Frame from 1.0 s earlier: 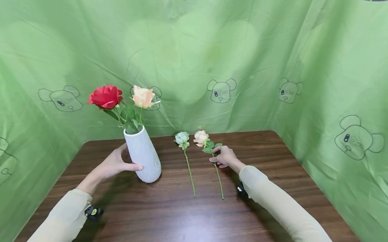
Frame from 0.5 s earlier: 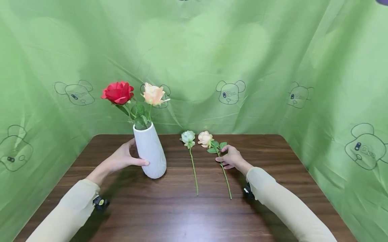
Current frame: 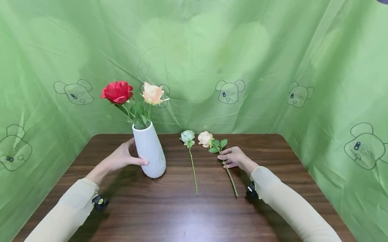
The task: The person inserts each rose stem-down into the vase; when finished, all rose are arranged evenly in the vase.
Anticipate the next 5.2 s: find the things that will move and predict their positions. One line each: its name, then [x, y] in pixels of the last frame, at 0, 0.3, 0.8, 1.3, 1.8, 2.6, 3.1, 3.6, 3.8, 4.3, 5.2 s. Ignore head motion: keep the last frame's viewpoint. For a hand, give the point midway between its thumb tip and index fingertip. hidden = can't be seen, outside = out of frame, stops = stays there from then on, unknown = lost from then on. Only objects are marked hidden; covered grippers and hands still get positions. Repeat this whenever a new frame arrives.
peach rose with leafy stem: [206, 140] [204, 140] [205, 142] [207, 139] [208, 133] [216, 123] [236, 117] [242, 112] [242, 110] [244, 100] [249, 92]
right hand: [220, 156] [220, 154] [221, 154] [222, 153] [220, 151] [221, 146] [225, 143] [222, 137] [219, 135] [212, 119] [198, 105]

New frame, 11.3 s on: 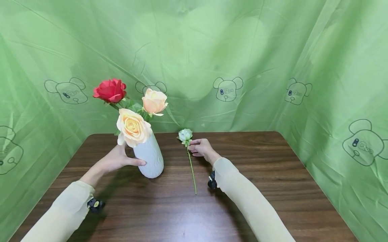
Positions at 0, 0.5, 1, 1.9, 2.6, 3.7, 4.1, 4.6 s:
pale green rose: [186, 136] [185, 136] [186, 136] [192, 132] [210, 111] [239, 90] [249, 85] [245, 76]
right hand: [187, 146] [185, 147] [186, 146] [190, 142] [201, 124] [222, 106] [224, 96] [222, 87]

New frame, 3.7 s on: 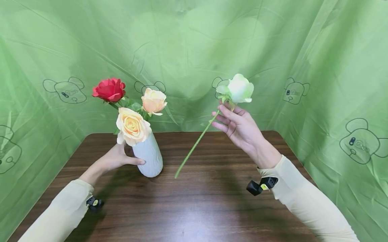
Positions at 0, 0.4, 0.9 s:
pale green rose: [238, 89] [248, 85] [243, 75]
right hand: [221, 105] [223, 95] [221, 86]

